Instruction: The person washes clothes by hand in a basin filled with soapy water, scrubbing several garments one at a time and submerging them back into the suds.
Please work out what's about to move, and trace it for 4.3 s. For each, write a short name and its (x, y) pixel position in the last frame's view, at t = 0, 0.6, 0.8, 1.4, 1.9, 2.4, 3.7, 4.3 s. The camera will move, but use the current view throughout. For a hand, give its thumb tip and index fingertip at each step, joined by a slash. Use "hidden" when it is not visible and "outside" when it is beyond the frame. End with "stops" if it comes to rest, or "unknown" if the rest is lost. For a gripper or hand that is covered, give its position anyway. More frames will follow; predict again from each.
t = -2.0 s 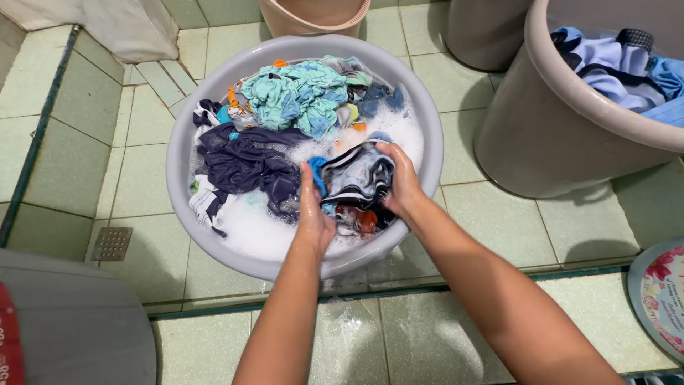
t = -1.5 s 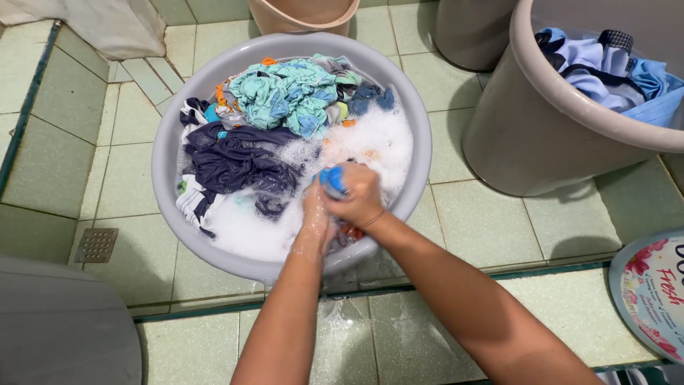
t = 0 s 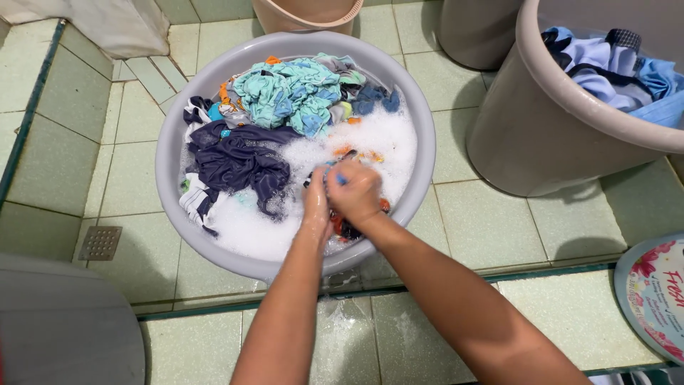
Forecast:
light blue printed shorts with striped waistband: (342, 192) (340, 218) (337, 192) (342, 201) (341, 207) (340, 196) (341, 180) (342, 185)
left hand: (323, 170)/(336, 173) (320, 185)/(317, 179) (279, 168)/(297, 177) (312, 168)/(336, 175) (325, 192)/(318, 192) (304, 168)/(342, 171) (300, 168)/(336, 167) (315, 177)/(321, 180)
right hand: (334, 168)/(336, 175) (361, 203)/(359, 197) (356, 150)/(350, 152) (350, 140)/(362, 156) (358, 199)/(357, 191) (324, 197)/(333, 192) (343, 166)/(353, 162) (365, 132)/(376, 143)

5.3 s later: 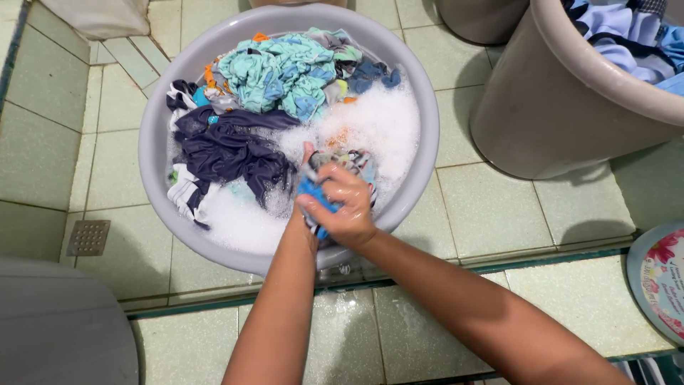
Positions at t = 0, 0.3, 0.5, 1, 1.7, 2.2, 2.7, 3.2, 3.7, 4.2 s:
light blue printed shorts with striped waistband: (329, 195) (337, 192) (336, 175) (336, 169) (329, 181) (357, 176) (362, 168) (336, 170) (344, 186) (338, 156)
left hand: (305, 149)/(334, 147) (313, 155)/(331, 164) (335, 169)/(303, 165) (335, 179)/(319, 164) (309, 152)/(328, 150) (346, 186)/(349, 176) (346, 196)/(320, 189) (308, 155)/(329, 138) (319, 203)/(315, 166) (344, 172)/(314, 174)
right hand: (302, 201)/(324, 204) (336, 146)/(340, 152) (356, 133)/(368, 142) (351, 157)/(352, 151) (314, 184)/(330, 183) (356, 187)/(355, 168) (371, 126)/(362, 127) (319, 176)/(325, 183) (349, 148)/(367, 156) (355, 151)/(361, 140)

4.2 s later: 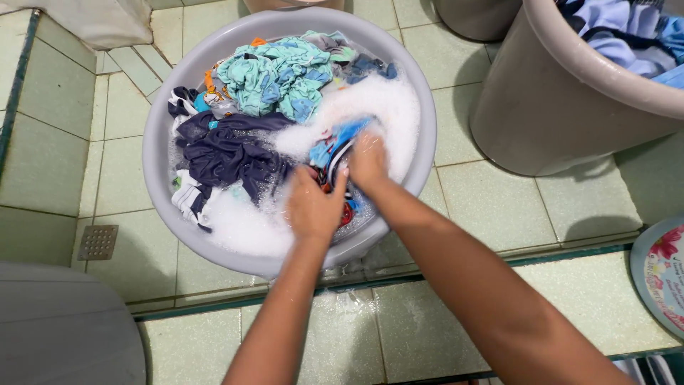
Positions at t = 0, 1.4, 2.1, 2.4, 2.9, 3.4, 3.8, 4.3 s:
light blue printed shorts with striped waistband: (338, 158) (333, 153) (332, 172) (337, 168) (347, 166) (362, 177) (342, 111) (337, 113)
left hand: (343, 173)/(313, 176) (311, 154)/(333, 154) (348, 185)/(310, 158) (336, 180)/(322, 184) (341, 211)/(332, 203) (304, 197)/(318, 178) (258, 95)/(276, 54) (302, 62)/(280, 39)
right hand: (355, 153)/(360, 141) (340, 161)/(336, 149) (351, 192)/(353, 186) (353, 151)/(355, 146) (357, 197)/(358, 191) (402, 125)/(384, 130) outside unknown

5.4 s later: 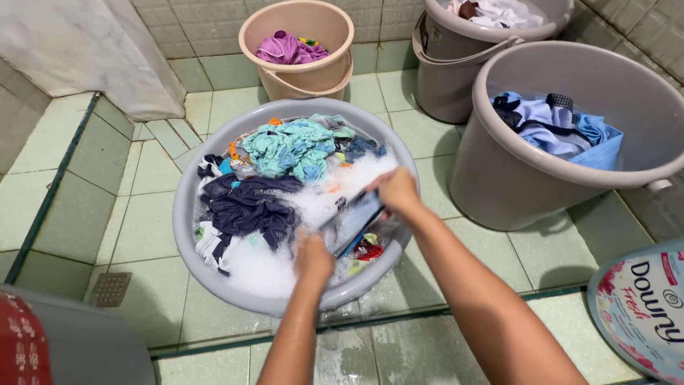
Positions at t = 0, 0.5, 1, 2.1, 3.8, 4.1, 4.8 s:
light blue printed shorts with striped waistband: (355, 225) (333, 164) (364, 182) (343, 205) (405, 140) (300, 31) (296, 61)
left hand: (324, 255)/(321, 237) (322, 137)/(321, 126) (314, 191)/(335, 197) (295, 196)/(347, 204) (298, 212)/(294, 185) (334, 223)/(318, 209) (327, 256)/(327, 254)
right hand: (382, 185)/(369, 188) (328, 191)/(327, 117) (376, 145)/(373, 141) (331, 202)/(339, 190) (417, 168)/(428, 156) (329, 37)/(344, 7) (366, 238)/(367, 231)

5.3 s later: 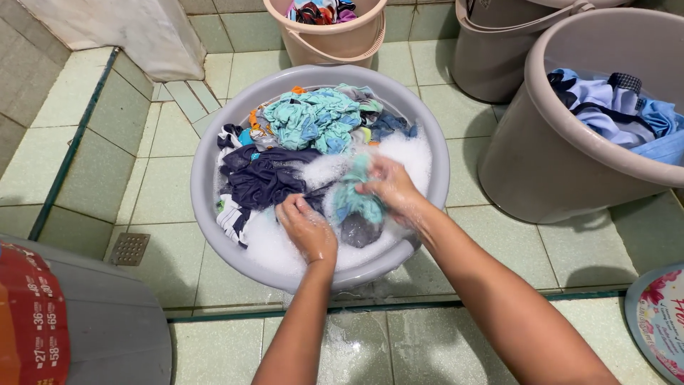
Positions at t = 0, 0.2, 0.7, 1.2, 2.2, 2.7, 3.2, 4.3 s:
mint green patterned garment: (355, 196) (319, 178) (329, 194) (339, 180) stops
royal blue underwear with red print: hidden hidden hidden (373, 209) (357, 223) (373, 194) (347, 202) (378, 173)
left hand: (305, 197)/(301, 194) (338, 202)/(316, 186) (309, 207)/(299, 187) (305, 208)/(309, 192) (348, 225)/(349, 220) (369, 209)/(354, 192) (296, 185)/(299, 171) (389, 222)/(380, 216)
right hand: (356, 184)/(361, 171) (325, 155)/(342, 142) (353, 243)/(347, 220) (371, 189)/(371, 192) (375, 232)/(368, 215) (367, 177)/(375, 184) (372, 146)/(381, 167) (382, 110)/(378, 129)

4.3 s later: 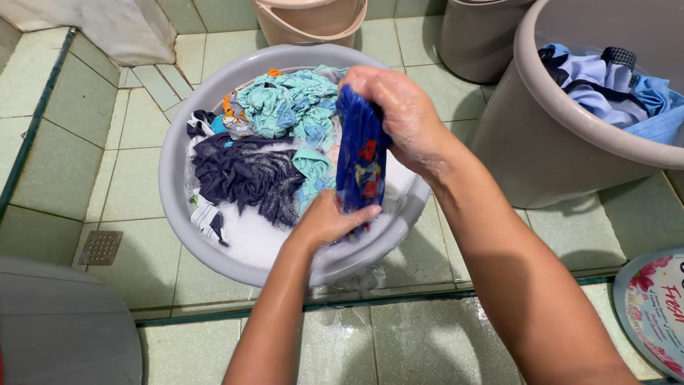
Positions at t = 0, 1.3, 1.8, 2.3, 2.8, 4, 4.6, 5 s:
royal blue underwear with red print: (361, 158) (337, 206) (333, 212) (312, 196) (329, 189) (335, 176) (324, 202) (341, 210)
left hand: (375, 209)/(366, 203) (328, 181)/(330, 183) (328, 213)/(329, 213) (321, 186)/(333, 183) (276, 181)/(294, 173) (307, 154)/(308, 143) (336, 175)/(348, 171) (324, 211)/(320, 207)
right hand: (361, 90)/(358, 110) (352, 163)/(364, 165) (355, 229)/(360, 226) (312, 200)/(321, 202) (381, 161)/(383, 158) (389, 128)/(366, 139) (316, 180)/(334, 186) (358, 208)/(354, 193)

